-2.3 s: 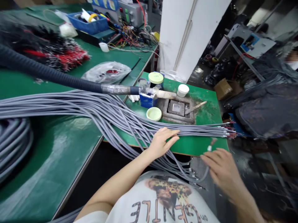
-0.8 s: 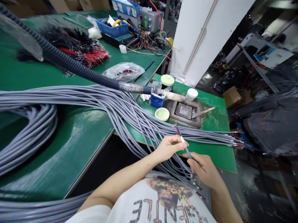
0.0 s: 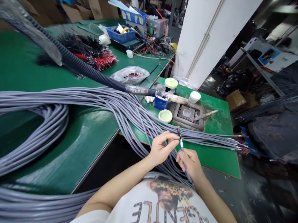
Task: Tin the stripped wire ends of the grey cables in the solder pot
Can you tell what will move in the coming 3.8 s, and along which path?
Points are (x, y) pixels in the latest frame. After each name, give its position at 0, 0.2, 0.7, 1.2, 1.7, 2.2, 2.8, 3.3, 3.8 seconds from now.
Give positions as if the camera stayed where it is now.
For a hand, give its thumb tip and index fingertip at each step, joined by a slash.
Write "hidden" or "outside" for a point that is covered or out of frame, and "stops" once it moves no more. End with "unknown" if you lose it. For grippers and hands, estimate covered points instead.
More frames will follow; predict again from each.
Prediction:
grey cable with stripped wire ends: (185, 166) (185, 167) (183, 167) (183, 170) (183, 167) (184, 162) (184, 156) (194, 141) (191, 137)
left hand: (178, 141)/(179, 138) (176, 138)/(177, 134) (176, 136)/(175, 134) (177, 135)/(175, 133) (177, 140)/(176, 142) (178, 138)/(175, 139) (176, 134)/(175, 134) (175, 139)/(175, 138) (174, 139)/(175, 139)
right hand: (179, 152)/(177, 162) (178, 152)/(176, 162) (177, 151)/(175, 161) (174, 150)/(174, 160) (176, 147)/(174, 155) (180, 138)/(179, 141) (178, 127)/(178, 132) (169, 112)/(173, 116) (167, 113)/(169, 116)

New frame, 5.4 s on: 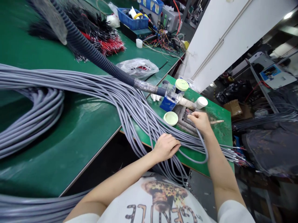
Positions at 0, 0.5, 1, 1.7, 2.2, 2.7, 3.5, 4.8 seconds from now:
grey cable with stripped wire ends: (205, 147) (196, 144) (204, 145) (206, 145) (209, 150) (204, 172) (195, 171) (184, 176)
left hand: (179, 146)/(180, 145) (179, 145)/(179, 145) (179, 145)/(179, 144) (179, 146)/(179, 144) (180, 145)/(180, 145) (191, 139)/(190, 137) (196, 153)/(198, 157) (186, 160)/(187, 162)
right hand: (189, 116)/(192, 121) (175, 116)/(175, 119) (190, 115)/(192, 120) (198, 117)/(198, 120) (199, 120)/(199, 125) (194, 139)/(193, 145) (197, 150)/(194, 145) (191, 138)/(189, 142)

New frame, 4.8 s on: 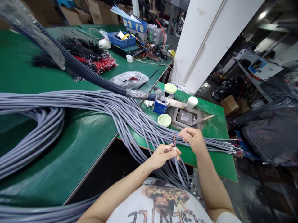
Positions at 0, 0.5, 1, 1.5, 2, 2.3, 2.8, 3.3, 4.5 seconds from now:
grey cable with stripped wire ends: (178, 168) (180, 163) (181, 164) (179, 160) (190, 157) (202, 130) (191, 123) (191, 122) (201, 126)
left hand: (178, 153)/(181, 155) (178, 151)/(180, 155) (177, 151)/(179, 155) (174, 145)/(178, 147) (173, 136)/(177, 135) (170, 142)/(172, 136) (169, 143)/(173, 138) stops
right hand: (180, 132)/(179, 136) (177, 135)/(176, 140) (173, 139)/(176, 144) (179, 139)/(178, 143) (179, 147)/(175, 141) (183, 117)/(179, 116) (169, 109)/(167, 112) (169, 108)/(168, 111) (193, 110)/(192, 111)

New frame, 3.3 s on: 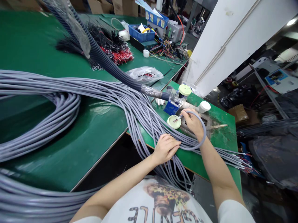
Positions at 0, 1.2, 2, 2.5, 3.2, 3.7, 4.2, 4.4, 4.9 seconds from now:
grey cable with stripped wire ends: (204, 131) (212, 134) (192, 169) (194, 173) (191, 176) hidden hidden hidden hidden
grey cable with stripped wire ends: hidden hidden hidden hidden hidden hidden (222, 174) (224, 182) (199, 179)
left hand: (178, 147)/(182, 144) (178, 147)/(182, 144) (189, 155)/(194, 156) (191, 159)/(195, 162) (192, 154)/(194, 165) (198, 158)/(199, 155) (200, 170)/(198, 168) (198, 176)/(198, 169) (201, 169)/(200, 171)
right hand: (184, 112)/(181, 114) (206, 116)/(204, 117) (191, 174)/(188, 170) (192, 178)/(189, 174) (193, 184)/(186, 180) (219, 216)/(216, 205) (239, 178)/(231, 167) (226, 177)/(220, 168) (196, 180)/(193, 187)

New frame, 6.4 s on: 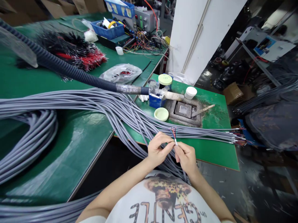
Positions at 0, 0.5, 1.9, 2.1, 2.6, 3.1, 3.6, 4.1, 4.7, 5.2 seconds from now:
grey cable with stripped wire ends: (183, 168) (175, 152) (182, 162) (181, 162) (183, 160) (187, 139) (187, 137) (203, 135) (200, 135) (198, 137)
left hand: (173, 143)/(174, 142) (172, 135)/(171, 135) (174, 136)/(173, 137) (172, 134)/(171, 135) (170, 131)/(169, 132) (172, 139)/(174, 136) stops
right hand: (175, 146)/(173, 154) (171, 147)/(168, 149) (177, 137)/(175, 135) (176, 136)/(174, 135) (174, 129)/(175, 133) (165, 111)/(166, 114) (164, 111)/(165, 114) (191, 105)/(192, 108) (190, 109)/(190, 111) (178, 107)/(181, 112)

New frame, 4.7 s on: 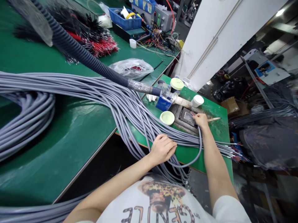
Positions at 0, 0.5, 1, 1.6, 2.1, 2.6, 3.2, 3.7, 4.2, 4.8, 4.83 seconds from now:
grey cable with stripped wire ends: (201, 145) (202, 148) (193, 145) (203, 145) (200, 144) (201, 154) (189, 165) (191, 166) (192, 166) (188, 167) (187, 169)
left hand: (175, 146)/(177, 145) (175, 146)/(177, 145) (175, 146)/(177, 145) (175, 146)/(177, 145) (175, 146)/(177, 145) (176, 146)/(178, 144) (178, 135)/(177, 135) (180, 137)/(179, 134) (176, 135)/(177, 133) (183, 145)/(188, 144) (184, 146)/(188, 145)
right hand: (194, 117)/(194, 119) (186, 115)/(188, 120) (171, 115)/(171, 118) (194, 115)/(195, 119) (193, 116)/(193, 119) (191, 124)/(192, 129) (180, 134)/(180, 141) (180, 135)/(182, 143) (182, 144)/(178, 138) (185, 150)/(186, 139) (186, 149)/(186, 140)

